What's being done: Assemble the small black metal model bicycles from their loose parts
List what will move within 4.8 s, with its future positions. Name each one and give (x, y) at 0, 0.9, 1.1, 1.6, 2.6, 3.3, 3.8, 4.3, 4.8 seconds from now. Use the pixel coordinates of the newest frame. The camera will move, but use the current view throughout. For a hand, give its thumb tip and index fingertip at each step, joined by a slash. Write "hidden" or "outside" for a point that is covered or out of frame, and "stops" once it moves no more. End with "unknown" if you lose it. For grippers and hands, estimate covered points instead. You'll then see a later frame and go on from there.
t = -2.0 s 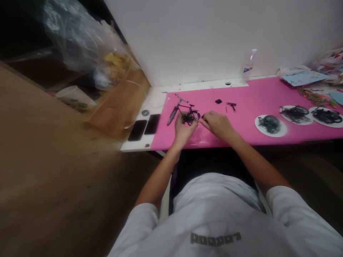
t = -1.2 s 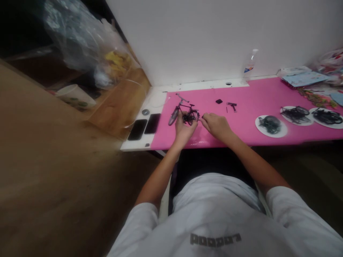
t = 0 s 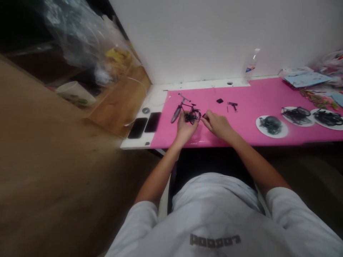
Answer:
small thin screwdriver: (203, 119) (203, 119) (203, 119) (203, 120) (203, 117) (215, 111) (217, 114) hidden hidden
left hand: (199, 120)/(190, 115) (197, 121)/(189, 114) (198, 120)/(189, 114) (199, 120)/(189, 114) (199, 119)/(190, 115) (195, 119)/(187, 112) stops
right hand: (201, 119)/(204, 119) (202, 121)/(203, 119) (201, 119)/(204, 120) (200, 119)/(203, 119) (201, 117)/(204, 121) (216, 111)/(216, 115) (218, 115)/(219, 116) (216, 116)/(216, 110) (211, 119)/(207, 114)

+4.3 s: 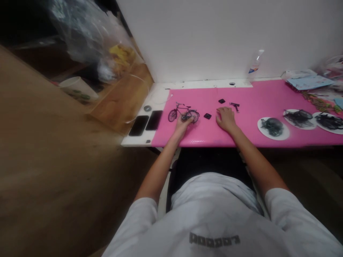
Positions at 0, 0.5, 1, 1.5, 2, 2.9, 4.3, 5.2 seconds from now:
right hand: (218, 116)/(217, 110) (213, 119)/(208, 114) (214, 118)/(210, 111) (216, 116)/(212, 114) (217, 117)/(212, 114) (216, 117)/(212, 115) (214, 117)/(212, 118) (216, 117)/(214, 118)

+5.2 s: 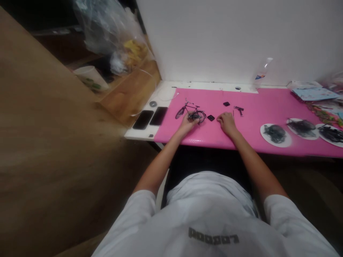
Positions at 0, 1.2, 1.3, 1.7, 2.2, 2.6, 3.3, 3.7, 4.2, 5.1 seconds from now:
black model bicycle: (191, 112) (195, 109) stops
left hand: (200, 120)/(194, 113) (208, 115)/(200, 110) (210, 117)/(202, 111) (211, 117)/(204, 112) (211, 119)/(205, 112) (211, 119)/(206, 112) (212, 117)/(202, 111) stops
right hand: (219, 119)/(217, 120) (214, 113)/(212, 114) (214, 114)/(211, 115) (215, 114)/(211, 117) (215, 114)/(212, 118) (215, 114)/(212, 119) (211, 116)/(210, 117) stops

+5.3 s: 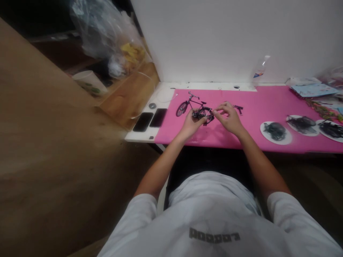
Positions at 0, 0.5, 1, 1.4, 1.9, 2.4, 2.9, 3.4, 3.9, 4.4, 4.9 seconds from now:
small thin screwdriver: hidden (230, 116) (220, 107) (215, 114) (214, 114) (214, 116) (214, 116) (213, 115) (212, 116) stops
right hand: (213, 112)/(213, 112) (230, 117)/(230, 118) (220, 108)/(219, 107) (212, 116)/(211, 115) (211, 117)/(209, 116) (212, 115)/(210, 117) (217, 114)/(210, 119) (215, 115)/(209, 117) (210, 116)/(213, 119) (208, 117)/(210, 117) (209, 116)/(212, 120)

